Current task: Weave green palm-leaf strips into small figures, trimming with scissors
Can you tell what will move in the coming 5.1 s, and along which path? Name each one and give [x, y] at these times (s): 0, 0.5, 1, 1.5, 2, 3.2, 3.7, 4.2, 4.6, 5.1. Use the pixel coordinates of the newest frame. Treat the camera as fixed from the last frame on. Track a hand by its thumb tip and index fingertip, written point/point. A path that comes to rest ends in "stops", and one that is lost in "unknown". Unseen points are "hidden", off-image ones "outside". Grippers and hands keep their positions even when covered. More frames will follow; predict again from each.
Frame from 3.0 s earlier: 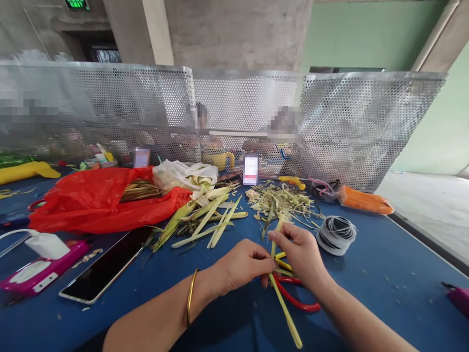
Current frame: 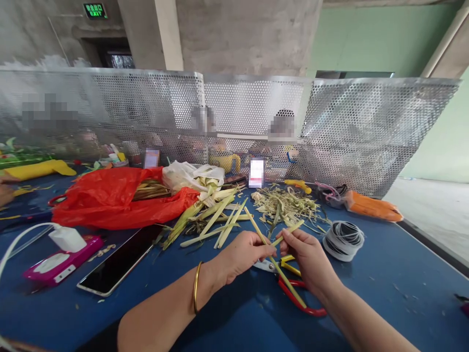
woven palm-leaf strips: [270, 248] [264, 236] [267, 238] [261, 230] [262, 232] [277, 264] [268, 246] [264, 238] [265, 227] [266, 234]
left hand: [280, 250]/[276, 257] [269, 228]/[272, 237] [268, 231]/[273, 237] [264, 222]/[270, 232] [265, 228]/[267, 235] [284, 280]/[286, 292] [273, 233]/[280, 253] [278, 238]/[273, 240] [271, 234]/[271, 229] [270, 233]/[268, 233]
right hand: [280, 229]/[277, 238] [269, 239]/[264, 246] [270, 241]/[265, 246] [273, 240]/[270, 226] [293, 244]/[269, 246] [268, 244]/[274, 258] [296, 220]/[291, 224] [265, 262]/[261, 268] [272, 253]/[267, 258] [278, 256]/[272, 263]

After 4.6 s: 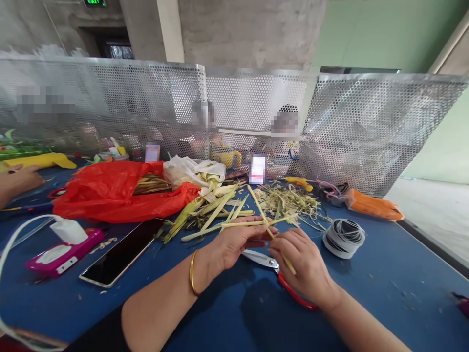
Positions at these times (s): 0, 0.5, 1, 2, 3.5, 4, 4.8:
woven palm-leaf strips: [267, 224] [268, 230] [263, 225] [270, 235] [269, 238] [269, 235] [260, 229]
left hand: [273, 230]/[273, 226] [272, 230]/[270, 229] [268, 225]/[270, 224] [272, 234]/[274, 234] [273, 232]/[275, 241] [280, 240]/[280, 244] [266, 229]/[264, 232]
right hand: [274, 249]/[269, 254] [280, 252]/[274, 259] [312, 239]/[285, 234] [279, 234]/[280, 245] [275, 248]/[270, 256] [263, 261]/[258, 267] [273, 247]/[261, 242]

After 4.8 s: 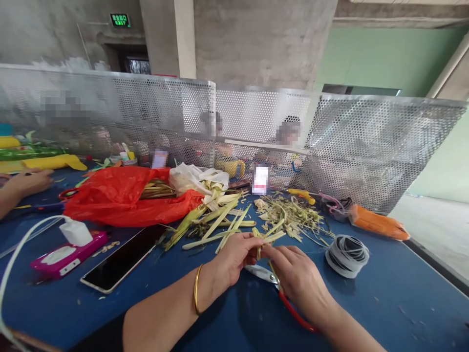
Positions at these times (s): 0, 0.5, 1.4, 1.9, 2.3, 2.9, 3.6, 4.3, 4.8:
woven palm-leaf strips: [262, 242] [275, 251] [265, 246] [268, 244] [269, 245] [268, 247] [273, 259] [281, 278] [280, 273]
left hand: [268, 242]/[266, 245] [279, 255]/[283, 258] [272, 248]/[270, 244] [271, 240]/[271, 241] [273, 247]/[268, 243] [275, 253]/[262, 246] [278, 269]/[280, 273] [287, 295]/[281, 299] [292, 280]/[280, 294]
right hand: [275, 261]/[263, 256] [281, 248]/[283, 259] [273, 263]/[270, 268] [288, 242]/[280, 244] [283, 244]/[280, 257] [274, 248]/[278, 271] [276, 249]/[278, 258] [286, 244]/[289, 257] [285, 242]/[285, 254]

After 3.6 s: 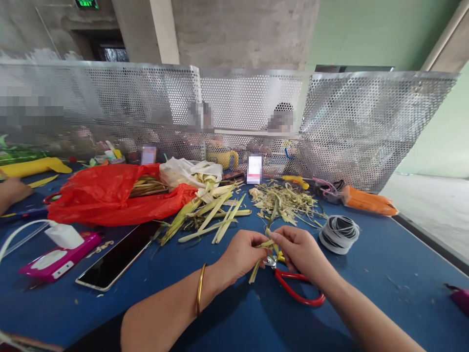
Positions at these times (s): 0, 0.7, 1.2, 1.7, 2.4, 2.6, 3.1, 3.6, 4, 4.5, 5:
woven palm-leaf strips: [267, 243] [276, 260] [275, 256] [261, 237] [265, 234] [265, 233] [262, 230] [259, 232] [269, 245] [270, 250] [276, 258]
left hand: [273, 252]/[275, 256] [281, 274]/[276, 278] [285, 261]/[275, 274] [267, 233]/[266, 239] [271, 237]/[267, 242] [273, 233]/[267, 238] [265, 222]/[265, 232] [269, 229]/[260, 234] [278, 237]/[273, 248] [278, 246]/[273, 255] [281, 254]/[276, 273]
right hand: [270, 234]/[273, 242] [279, 228]/[283, 240] [278, 227]/[279, 237] [272, 234]/[273, 246] [260, 255]/[258, 256] [262, 253]/[260, 258] [268, 238]/[271, 244] [272, 235]/[276, 250] [271, 232]/[274, 241] [278, 225]/[279, 226] [272, 235]/[278, 248]

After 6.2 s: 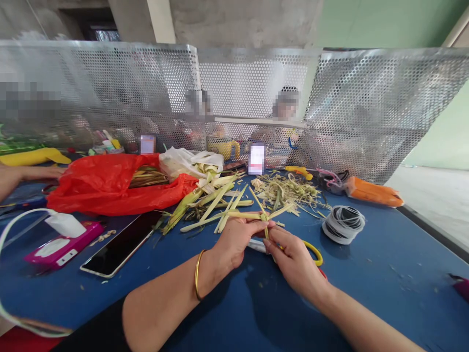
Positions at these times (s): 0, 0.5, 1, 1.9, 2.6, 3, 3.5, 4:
woven palm-leaf strips: [265, 219] [263, 218] [265, 222] [272, 236] [276, 245] [272, 233] [261, 215] [267, 215]
left hand: [279, 223]/[274, 220] [272, 222]/[270, 222] [276, 222]/[269, 228] [283, 238]/[278, 245] [282, 253]/[270, 264] [279, 228]/[277, 238] [271, 219]/[270, 218] [273, 224]/[274, 212]
right hand: [266, 240]/[276, 255] [264, 239]/[271, 256] [271, 233]/[274, 247] [279, 217]/[281, 228] [274, 228]/[282, 248] [281, 214]/[285, 227] [281, 222]/[282, 231] [270, 233]/[279, 249]

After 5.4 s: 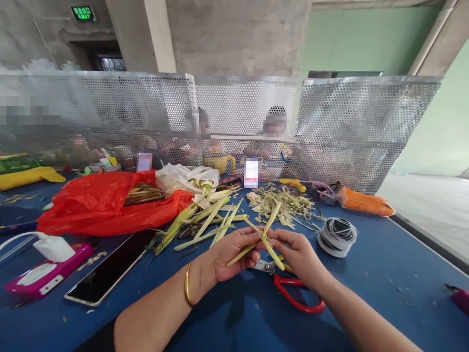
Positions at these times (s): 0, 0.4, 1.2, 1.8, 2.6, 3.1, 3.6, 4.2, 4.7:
woven palm-leaf strips: [263, 237] [261, 237] [271, 260] [263, 248] [264, 241] [258, 236] [253, 235] [269, 247] [260, 239]
left hand: [265, 235]/[267, 235] [265, 236]/[266, 235] [278, 254]/[278, 265] [270, 245]/[273, 254] [272, 247]/[275, 241] [262, 238]/[262, 233] [258, 234]/[255, 230] [272, 255]/[275, 259] [263, 244]/[262, 239]
right hand: [266, 240]/[264, 249] [272, 244]/[269, 255] [287, 220]/[285, 223] [269, 244]/[267, 249] [260, 259]/[255, 265] [272, 235]/[271, 235] [269, 245]/[255, 243] [273, 237]/[277, 249] [269, 239]/[269, 243]

